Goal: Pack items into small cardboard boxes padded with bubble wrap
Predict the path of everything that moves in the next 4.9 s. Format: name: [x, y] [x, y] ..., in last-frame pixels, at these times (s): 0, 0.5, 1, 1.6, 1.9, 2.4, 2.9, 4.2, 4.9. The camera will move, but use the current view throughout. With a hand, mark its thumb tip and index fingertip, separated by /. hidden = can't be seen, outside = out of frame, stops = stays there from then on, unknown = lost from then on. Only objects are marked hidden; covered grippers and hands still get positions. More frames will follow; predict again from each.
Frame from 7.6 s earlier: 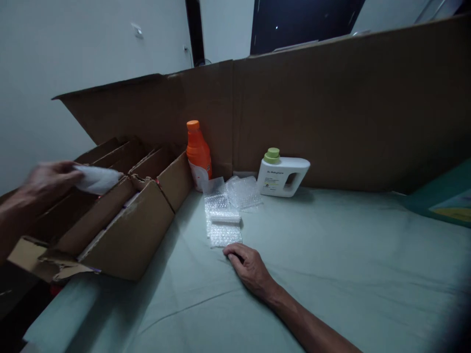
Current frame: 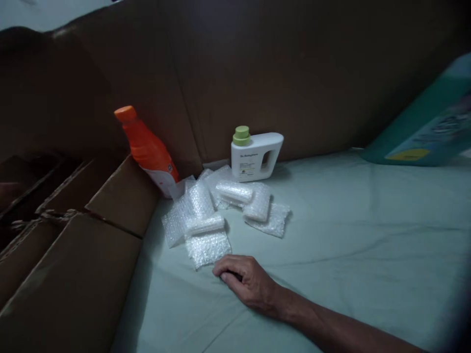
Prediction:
open cardboard box of white and purple packs: [66, 284] [66, 284] [66, 284] [66, 284] [66, 284] [66, 284] [66, 284] [33, 319] outside
rolled bubble wrap piece: [234, 192] [234, 192] [234, 192] [234, 192] [234, 192] [224, 195] [211, 194] stops
thick bubble wrap roll: [258, 203] [258, 203] [258, 203] [258, 203] [258, 203] [242, 205] [222, 207] stops
small bubble wrap sheet: [272, 221] [272, 221] [272, 221] [272, 221] [272, 221] [250, 218] [228, 225] [232, 234] [232, 234]
right hand: [225, 275]/[215, 282] [224, 275]/[214, 281] [223, 276]/[211, 279] [221, 279]/[209, 281] [233, 295]/[224, 294] [251, 231]/[239, 212] [231, 229]/[220, 217] [262, 270]/[247, 258] outside/[244, 328]

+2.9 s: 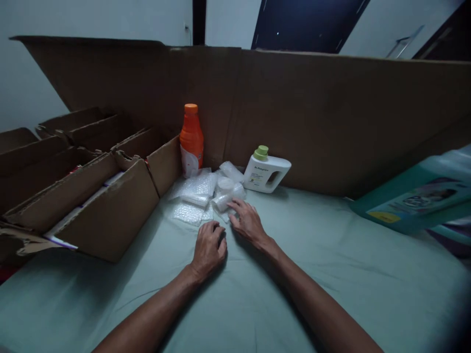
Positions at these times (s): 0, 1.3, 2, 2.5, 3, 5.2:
open cardboard box of white and purple packs: [92, 211] [101, 209] [140, 284] [161, 283] [307, 255] hidden
left hand: [221, 239]/[227, 232] [70, 231]/[66, 218] outside [133, 348]/[126, 315] [243, 281]/[238, 243] [201, 224]/[201, 224]
right hand: [231, 214]/[225, 204] [244, 247]/[235, 237] [226, 314]/[225, 262] [225, 332]/[227, 275] [315, 293]/[323, 277] unknown

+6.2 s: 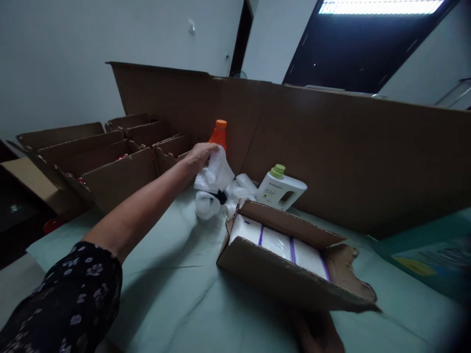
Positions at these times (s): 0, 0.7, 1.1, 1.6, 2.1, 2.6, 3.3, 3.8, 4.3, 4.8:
open cardboard box of white and purple packs: [286, 260] [274, 255] [270, 233] [265, 231] [265, 231] [265, 231] [268, 233] [270, 244] [268, 240] [271, 247]
flat bubble wrap sheet: [215, 172] [207, 224] [213, 219] outside [241, 332] [233, 322] [241, 329] [241, 329] [241, 329] [232, 326]
left hand: [221, 149]/[219, 152] [222, 254]/[218, 254] [227, 239]/[221, 239] outside [205, 291]/[203, 264] [217, 342]/[231, 303] [230, 254]/[227, 230] [224, 257]/[218, 243] [222, 254]/[218, 238] [215, 340]/[226, 342]
right hand: [298, 302]/[302, 290] [298, 304]/[298, 285] [289, 273]/[291, 256] outside/[260, 326] [295, 335]/[292, 313] [251, 349]/[248, 311] [289, 289]/[293, 265] [297, 292]/[300, 281] [297, 295]/[298, 282] outside/[245, 341]

